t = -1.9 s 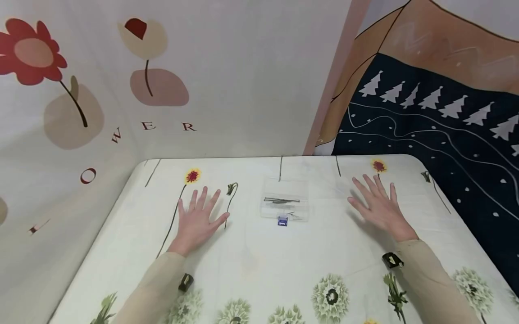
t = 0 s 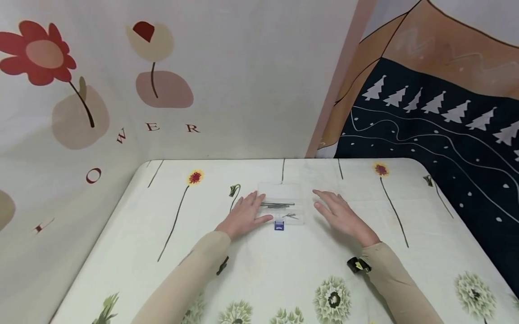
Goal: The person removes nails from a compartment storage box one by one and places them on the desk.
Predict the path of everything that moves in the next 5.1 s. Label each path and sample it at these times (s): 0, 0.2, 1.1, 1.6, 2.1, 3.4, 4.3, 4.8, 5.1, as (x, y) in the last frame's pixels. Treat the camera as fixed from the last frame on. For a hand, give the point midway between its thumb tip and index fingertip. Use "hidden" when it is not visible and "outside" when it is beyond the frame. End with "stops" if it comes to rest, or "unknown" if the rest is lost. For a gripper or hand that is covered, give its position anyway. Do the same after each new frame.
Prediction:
clear plastic storage box with blue latch: (281, 206) (275, 205) (265, 207) stops
long metal nail: hidden hidden hidden hidden hidden (267, 211) (274, 211) (292, 207) (302, 204)
left hand: (261, 206) (256, 208) (247, 210) unknown
right hand: (308, 197) (304, 198) (278, 202) (268, 209) (263, 211) (265, 214) (271, 210) (290, 205) (300, 203)

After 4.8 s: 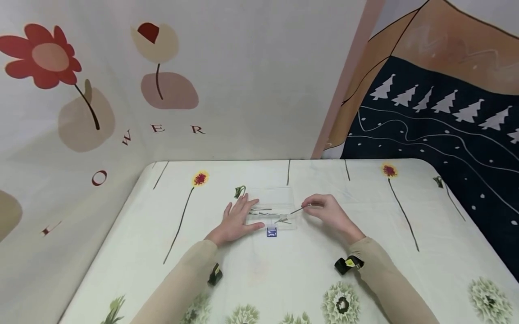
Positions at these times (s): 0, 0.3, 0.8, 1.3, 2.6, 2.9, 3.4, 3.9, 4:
long metal nail: (298, 210) (309, 207) (321, 204) (332, 200) (333, 197) stops
right hand: (296, 207) (306, 204) (320, 202) (329, 197) (332, 190) (332, 189) (315, 201) (293, 206) (288, 206)

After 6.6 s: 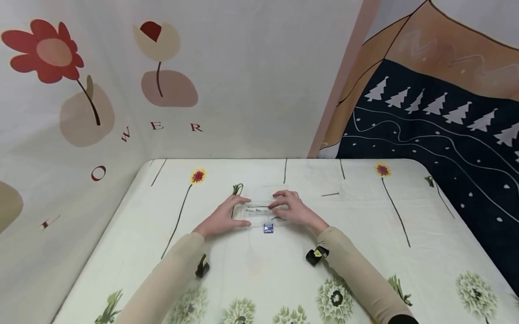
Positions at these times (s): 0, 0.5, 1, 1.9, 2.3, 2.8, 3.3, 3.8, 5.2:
long metal nail: hidden hidden (267, 211) (280, 210) (293, 211) (311, 210) (324, 206) (333, 201) (340, 195)
right hand: (264, 211) (265, 212) (265, 212) (280, 209) (291, 210) (309, 209) (322, 207) (331, 201) (342, 186)

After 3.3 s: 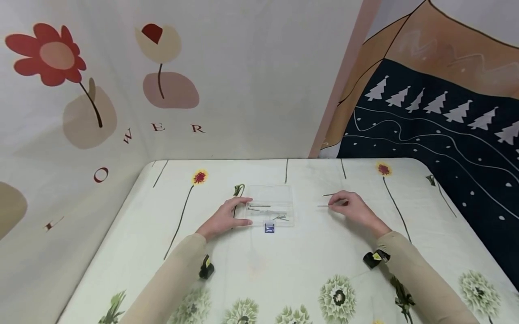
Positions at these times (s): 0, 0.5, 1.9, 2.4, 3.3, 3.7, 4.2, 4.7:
long metal nail: (325, 206) (334, 201) (342, 195) stops
right hand: (324, 206) (332, 201) (344, 186) (328, 190) (297, 199) (288, 198) (273, 207) (267, 213)

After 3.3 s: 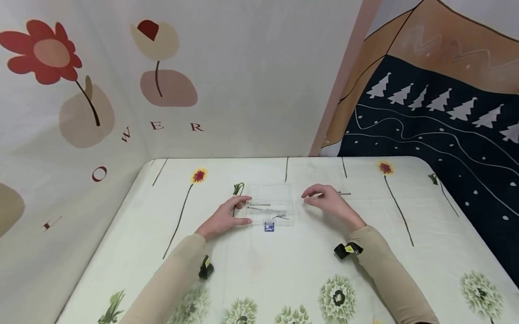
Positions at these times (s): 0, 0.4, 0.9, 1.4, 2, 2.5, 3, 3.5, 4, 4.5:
long metal nail: hidden hidden hidden hidden hidden hidden (268, 211) (269, 210) (277, 205) (288, 205)
right hand: (297, 198) (287, 198) (272, 206) (266, 212) (264, 214) (265, 213) (265, 213) (266, 209) (273, 206) (283, 205)

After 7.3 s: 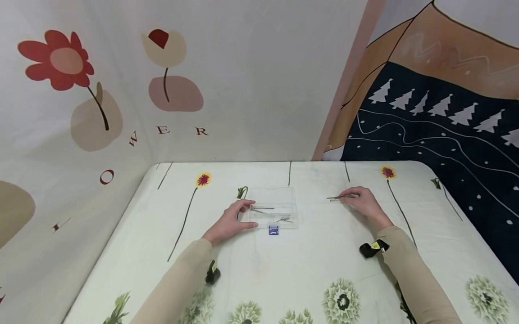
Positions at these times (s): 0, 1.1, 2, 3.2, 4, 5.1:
long metal nail: hidden hidden hidden hidden (280, 213) (293, 206)
right hand: (336, 198) (325, 196) (292, 204) (276, 217) (278, 216) (287, 209)

